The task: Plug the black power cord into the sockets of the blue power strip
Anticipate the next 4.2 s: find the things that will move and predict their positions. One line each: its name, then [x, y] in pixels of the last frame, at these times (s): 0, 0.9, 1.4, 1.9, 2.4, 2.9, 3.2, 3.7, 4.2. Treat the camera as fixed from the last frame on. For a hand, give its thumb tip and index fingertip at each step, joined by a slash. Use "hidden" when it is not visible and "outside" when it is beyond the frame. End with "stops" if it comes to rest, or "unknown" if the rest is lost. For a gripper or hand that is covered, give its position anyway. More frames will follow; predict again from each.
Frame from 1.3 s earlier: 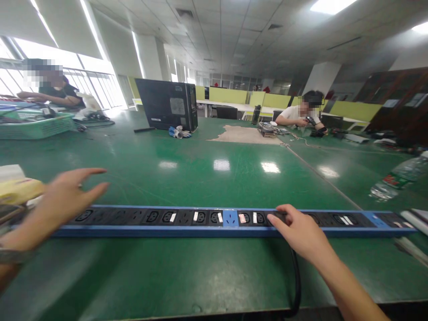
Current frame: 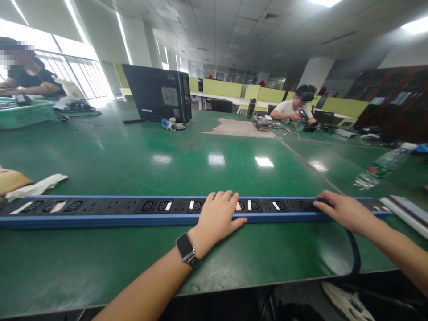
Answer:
black power cord with plug: [321, 203] [272, 202] [272, 205] [230, 167] [224, 199] [231, 210] [198, 177] [178, 202] [179, 208]
left hand: [246, 219]/[240, 197] [241, 219]/[233, 195] [260, 222]/[256, 194] [240, 173]/[237, 164] [230, 201]/[231, 191] [229, 210]/[238, 198] [203, 187]/[203, 174] [183, 208]/[187, 197] [184, 208]/[187, 194]
right hand: [315, 203]/[316, 202] [269, 195]/[273, 200] [294, 196]/[294, 201] [295, 203]/[292, 194] stops

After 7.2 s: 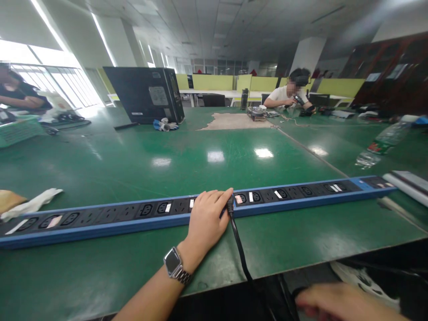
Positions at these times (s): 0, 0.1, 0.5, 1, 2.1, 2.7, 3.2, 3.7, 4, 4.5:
black power cord with plug: [230, 202] [229, 200] [228, 199] [266, 170] [311, 167] [322, 186] [344, 143] [272, 192] stops
left hand: [227, 207]/[233, 191] [227, 207]/[230, 190] [223, 210]/[221, 193] [233, 212]/[220, 193] [223, 194]/[217, 197] stops

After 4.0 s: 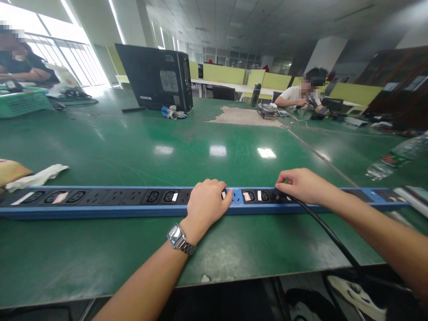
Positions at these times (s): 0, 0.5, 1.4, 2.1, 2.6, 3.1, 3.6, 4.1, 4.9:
black power cord with plug: [280, 194] [283, 194] [289, 184] [233, 193] [238, 198] [237, 196] [238, 198] [233, 179] [181, 191]
left hand: [231, 191]/[225, 191] [231, 191]/[226, 190] [285, 185]/[290, 173] [232, 197]/[241, 183] [237, 201]/[245, 189] [237, 202]/[240, 185] [236, 200]/[241, 188] [235, 185]/[236, 169] [187, 197]/[187, 182]
right hand: [279, 185]/[280, 190] [277, 191]/[277, 194] [298, 192]/[293, 187] stops

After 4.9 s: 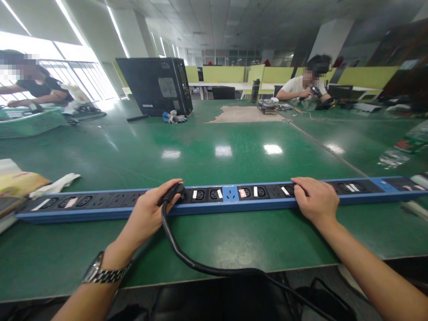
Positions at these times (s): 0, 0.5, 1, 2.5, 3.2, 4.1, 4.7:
black power cord with plug: [176, 191] [179, 197] [199, 179] [260, 154] [275, 189] [282, 190] [352, 168]
left hand: [181, 197]/[182, 182] [186, 203]/[187, 189] [205, 185]/[203, 171] [235, 212]/[227, 185] stops
right hand: [297, 186]/[292, 181] [297, 186]/[292, 181] [298, 186]/[292, 181] [263, 155]/[261, 148] [273, 181]/[278, 190] [290, 171]/[293, 177] [340, 161]/[341, 162]

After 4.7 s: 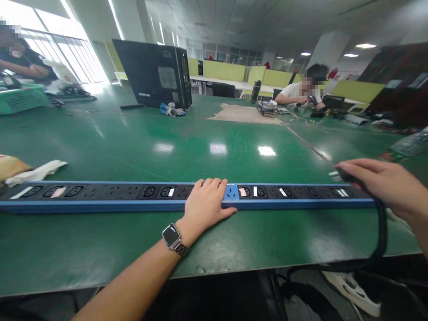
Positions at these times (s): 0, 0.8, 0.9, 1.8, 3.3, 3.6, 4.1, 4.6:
black power cord with plug: [346, 174] [325, 190] [325, 189] [275, 190] [251, 147] [224, 186] [235, 195] [236, 194]
left hand: [235, 208]/[227, 183] [235, 208]/[228, 182] [235, 208]/[227, 182] [235, 210]/[227, 183] [258, 148]/[252, 134] [228, 187]/[227, 175] [233, 197]/[237, 184] [236, 202]/[241, 185]
right hand: [337, 167]/[336, 168] [317, 187]/[326, 193] [317, 185]/[327, 191] [267, 181]/[279, 187] [293, 177]/[293, 182] stops

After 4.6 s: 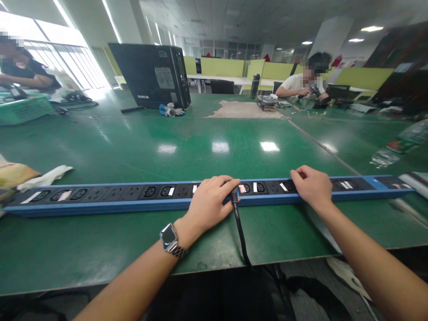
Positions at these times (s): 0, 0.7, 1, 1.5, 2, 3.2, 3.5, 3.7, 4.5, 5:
black power cord with plug: [235, 192] [171, 183] [176, 190] [178, 192] [210, 170] [234, 180] [265, 177] [283, 175] [276, 185] [279, 187]
left hand: [235, 199]/[240, 182] [176, 186]/[174, 173] [183, 194]/[183, 180] [185, 201]/[186, 180] [214, 179]/[214, 162] [232, 198]/[227, 182] [237, 204]/[228, 181] stops
right hand: [293, 172]/[294, 177] [293, 172]/[294, 176] [293, 172]/[293, 177] [293, 172]/[294, 177] [293, 172]/[294, 177] [243, 172]/[233, 201] unknown

